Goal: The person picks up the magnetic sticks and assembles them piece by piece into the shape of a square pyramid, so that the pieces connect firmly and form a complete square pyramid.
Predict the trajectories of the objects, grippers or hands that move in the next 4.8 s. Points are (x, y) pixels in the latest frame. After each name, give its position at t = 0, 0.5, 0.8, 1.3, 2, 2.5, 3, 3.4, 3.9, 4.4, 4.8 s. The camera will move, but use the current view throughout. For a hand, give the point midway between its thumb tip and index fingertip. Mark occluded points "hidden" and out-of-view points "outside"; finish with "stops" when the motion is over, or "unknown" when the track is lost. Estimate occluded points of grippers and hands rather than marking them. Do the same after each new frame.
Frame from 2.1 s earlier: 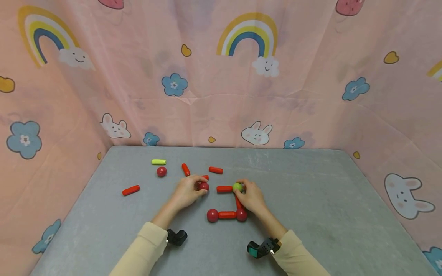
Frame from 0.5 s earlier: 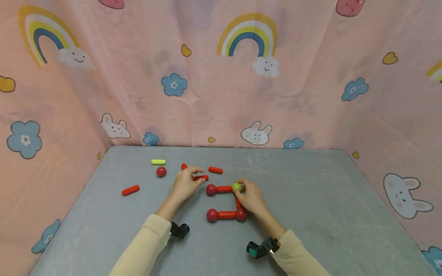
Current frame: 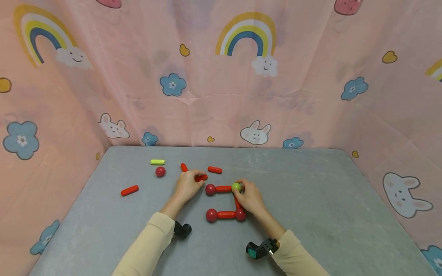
red magnetic stick: (201, 178) (202, 181) (198, 182) (197, 190) (206, 197) (208, 196) (211, 200) stops
left hand: (211, 177) (210, 180) (208, 180) (205, 189) (212, 197) (214, 195) (218, 197) (218, 197) (214, 190) (216, 173) (220, 166)

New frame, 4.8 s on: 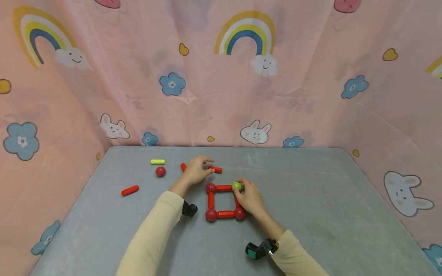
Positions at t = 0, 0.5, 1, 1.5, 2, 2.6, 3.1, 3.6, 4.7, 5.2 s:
red magnetic stick: (215, 169) (215, 170) (214, 173) (215, 171) (215, 172) (213, 188) (211, 203) (212, 207) stops
left hand: (220, 166) (224, 169) (222, 172) (223, 170) (224, 174) (221, 189) (220, 203) (220, 206) (217, 185) (219, 184)
right hand: (241, 185) (242, 185) (241, 185) (242, 186) (242, 186) (242, 186) (242, 186) (241, 186) (243, 204) (246, 202)

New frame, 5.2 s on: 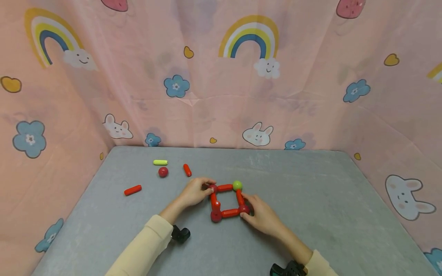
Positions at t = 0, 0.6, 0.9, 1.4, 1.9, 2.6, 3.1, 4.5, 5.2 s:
red magnetic ball: (213, 189) (210, 194) (210, 196) stops
red magnetic stick: (217, 208) (228, 208) stops
red magnetic stick: (187, 170) (187, 170) (187, 170) (187, 170) (187, 170) (187, 168) (189, 169) (204, 182) (209, 189)
left hand: (221, 185) (218, 192) (218, 194) (216, 195) (203, 174) (198, 165) (198, 168) (212, 183) (217, 189)
right hand: (248, 203) (250, 195) stops

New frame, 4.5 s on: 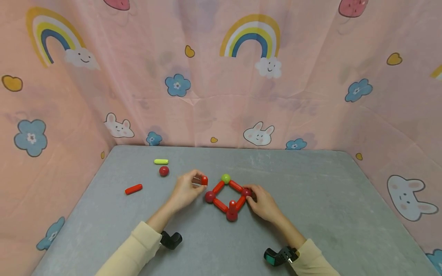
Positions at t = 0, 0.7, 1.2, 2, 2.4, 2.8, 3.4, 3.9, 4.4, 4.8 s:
red magnetic ball: (210, 197) (210, 197) (210, 198) (213, 204) (219, 212) stops
red magnetic stick: (220, 205) (220, 205) (220, 205) (225, 206) (232, 208) stops
red magnetic stick: (232, 207) (232, 207) (232, 207) (241, 202) (247, 199) stops
red magnetic stick: (204, 181) (210, 188) (210, 189) (212, 196) (219, 203) (219, 203) stops
left hand: (212, 183) (218, 189) (218, 192) (219, 201) (223, 207) (221, 200) (219, 183) stops
right hand: (251, 192) (251, 192) (252, 191) (247, 182) (244, 179) (247, 180) (255, 193) (252, 202) stops

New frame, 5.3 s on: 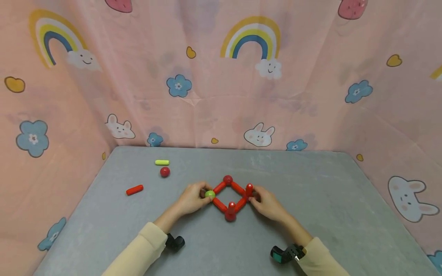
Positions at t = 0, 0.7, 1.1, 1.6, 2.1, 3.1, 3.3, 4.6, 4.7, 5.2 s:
red magnetic stick: (135, 189) (135, 189) (135, 189) (135, 189) (135, 188) (141, 186) (146, 183) (202, 188) (205, 188) (210, 190)
left hand: (219, 194) (212, 193) (190, 185) (157, 176) (146, 183) (149, 186) (154, 184) (211, 189) (214, 189) (218, 191)

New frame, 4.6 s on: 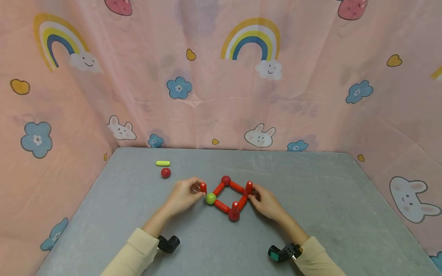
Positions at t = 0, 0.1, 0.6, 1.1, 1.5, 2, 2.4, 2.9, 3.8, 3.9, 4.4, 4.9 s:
red magnetic ball: (233, 216) (233, 216) (233, 216) (234, 216) (238, 213) (244, 210) (245, 210) (245, 210) (246, 203) (246, 202) (247, 193) (246, 191)
red magnetic stick: (242, 203) (242, 203) (242, 203) (242, 203) (243, 198) (242, 195) (241, 195) (241, 195) (240, 192) (239, 191) (236, 186) (235, 184)
red magnetic stick: (249, 187) (249, 187) (249, 187) (249, 187) (248, 183) (240, 177) (239, 177) (239, 177) (236, 175) (234, 174) (228, 172) (225, 171)
red magnetic stick: (235, 208) (235, 208) (235, 208) (235, 208) (240, 206) (247, 201) (247, 201) (247, 201) (247, 196) (247, 195) (248, 186) (248, 183)
red magnetic stick: (203, 189) (206, 189) (210, 191) (210, 192) (212, 196) (217, 204) (218, 206) (218, 206) (220, 206) (222, 207) (231, 206) (235, 205)
left hand: (212, 190) (215, 190) (219, 192) (218, 196) (218, 201) (221, 209) (220, 206) (217, 187) (220, 186) (219, 187) (218, 191) (215, 191)
right hand: (253, 191) (253, 191) (254, 191) (253, 192) (254, 187) (248, 182) (247, 182) (253, 194) (250, 201) (250, 200) (252, 191) (253, 189)

